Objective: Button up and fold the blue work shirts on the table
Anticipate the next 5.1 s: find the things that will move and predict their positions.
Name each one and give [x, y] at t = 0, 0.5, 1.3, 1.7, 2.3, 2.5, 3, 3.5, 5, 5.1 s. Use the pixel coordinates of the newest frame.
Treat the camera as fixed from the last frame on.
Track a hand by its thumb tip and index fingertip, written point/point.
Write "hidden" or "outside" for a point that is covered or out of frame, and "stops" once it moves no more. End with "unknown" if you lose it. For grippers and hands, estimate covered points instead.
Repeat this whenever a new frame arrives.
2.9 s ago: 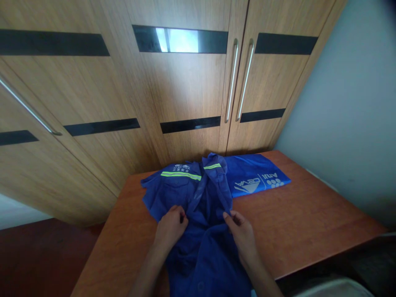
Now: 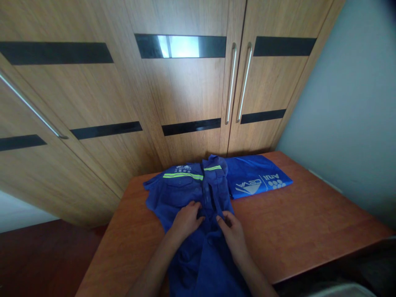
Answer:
left hand: [202, 217]/[202, 211] [200, 214]/[200, 215] [199, 218]/[204, 216] [201, 213]/[202, 216] [203, 218]/[203, 219] [202, 217]/[203, 219] [203, 217]/[204, 218] [203, 216]/[204, 217] [199, 209]/[201, 215] [195, 200]/[199, 201]
right hand: [218, 216]/[216, 220] [210, 215]/[209, 215] [205, 219]/[203, 213] [204, 223]/[199, 216] [208, 216]/[204, 219] [208, 215]/[205, 217] [210, 215]/[208, 220] [205, 215]/[208, 221] [204, 196]/[207, 189] [206, 200]/[207, 192]

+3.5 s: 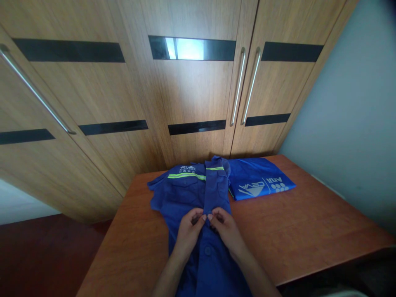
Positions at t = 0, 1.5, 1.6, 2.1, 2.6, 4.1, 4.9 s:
blue work shirt with reflective stripe: [206, 227] [205, 223] [203, 223] [205, 221] [204, 217] [199, 221] [200, 217]
left hand: [207, 215]/[208, 216] [203, 208]/[205, 214] [199, 199]/[203, 201] [203, 200]/[205, 198] [203, 200]/[200, 198] [202, 194]/[201, 198] [203, 197]/[201, 196]
right hand: [210, 215]/[212, 221] [208, 196]/[210, 189] [209, 199]/[210, 192] [214, 202]/[211, 197] [212, 195]/[211, 193] [202, 208]/[199, 197] [207, 194]/[206, 198]

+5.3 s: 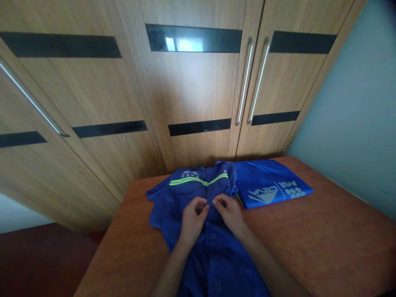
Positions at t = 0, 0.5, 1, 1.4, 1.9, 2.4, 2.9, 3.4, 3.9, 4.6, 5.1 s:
left hand: [210, 206]/[209, 205] [210, 205]/[208, 209] [210, 205]/[209, 207] [210, 205]/[209, 207] [217, 216]/[225, 206] [209, 196]/[214, 190] [200, 201]/[199, 203] [206, 195]/[206, 195] [204, 182]/[203, 183] [202, 190]/[202, 189] [203, 191]/[204, 190]
right hand: [214, 200]/[213, 205] [215, 198]/[213, 204] [213, 201]/[212, 206] [216, 202]/[214, 207] [217, 198]/[218, 197] [217, 202]/[216, 194] [221, 205]/[221, 206] [219, 196]/[214, 191] [219, 187]/[218, 188] [214, 189]/[211, 184] [212, 193]/[207, 189]

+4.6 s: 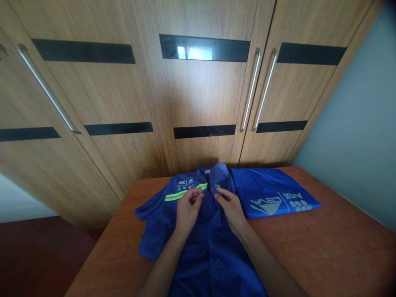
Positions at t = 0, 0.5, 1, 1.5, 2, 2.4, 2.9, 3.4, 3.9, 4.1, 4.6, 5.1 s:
left hand: [203, 194]/[203, 193] [203, 195]/[205, 194] [203, 197]/[206, 196] [207, 198]/[209, 198] [205, 198]/[205, 198] [205, 200]/[206, 197] [206, 198]/[205, 194] [208, 200]/[208, 196] [208, 199]/[208, 196] [207, 199]/[208, 202] [207, 199]/[208, 201] [210, 199]/[209, 205]
right hand: [215, 194]/[212, 189] [212, 199]/[208, 194] [211, 205]/[207, 199] [208, 212]/[206, 194] [209, 204]/[204, 196] [210, 203]/[206, 199] [210, 203]/[209, 205] [212, 198]/[211, 200] stops

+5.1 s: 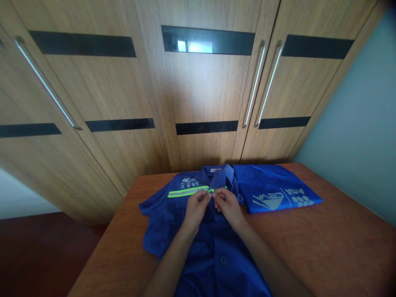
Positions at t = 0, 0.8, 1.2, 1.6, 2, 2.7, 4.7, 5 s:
blue work shirt with reflective stripe: [209, 238] [210, 238] [214, 240] [212, 238] [205, 236] [196, 237] [196, 244] [199, 244]
left hand: [213, 194]/[211, 200] [209, 199]/[210, 202] [216, 214]/[223, 216] [203, 200]/[207, 192] [190, 202]/[184, 192] [173, 186]/[172, 183] [103, 213]/[100, 223] unknown
right hand: [213, 193]/[214, 197] [214, 195]/[215, 197] [230, 183]/[233, 179] [243, 180]/[242, 176] [238, 189]/[237, 192] [221, 190]/[219, 188] [255, 188]/[257, 192] [242, 187]/[244, 187]

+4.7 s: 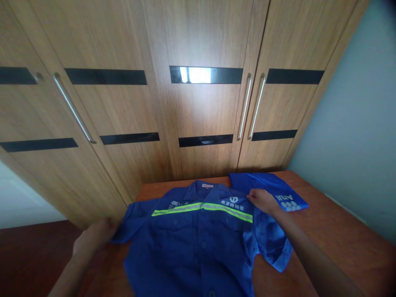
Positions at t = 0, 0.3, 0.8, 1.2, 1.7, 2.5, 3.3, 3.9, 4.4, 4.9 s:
blue work shirt with reflective stripe: [198, 245] [200, 246] [200, 243] [200, 246] [200, 245] [202, 244] [185, 245] [193, 248] [196, 246] [202, 250]
right hand: [249, 195]/[251, 199] [238, 193]/[240, 194] [232, 191]/[230, 193] [234, 186]/[231, 187] [212, 195]/[206, 191] [227, 192]/[226, 194] [225, 187]/[226, 187] [239, 194]/[236, 199] [238, 192]/[238, 195] [248, 187]/[247, 189]

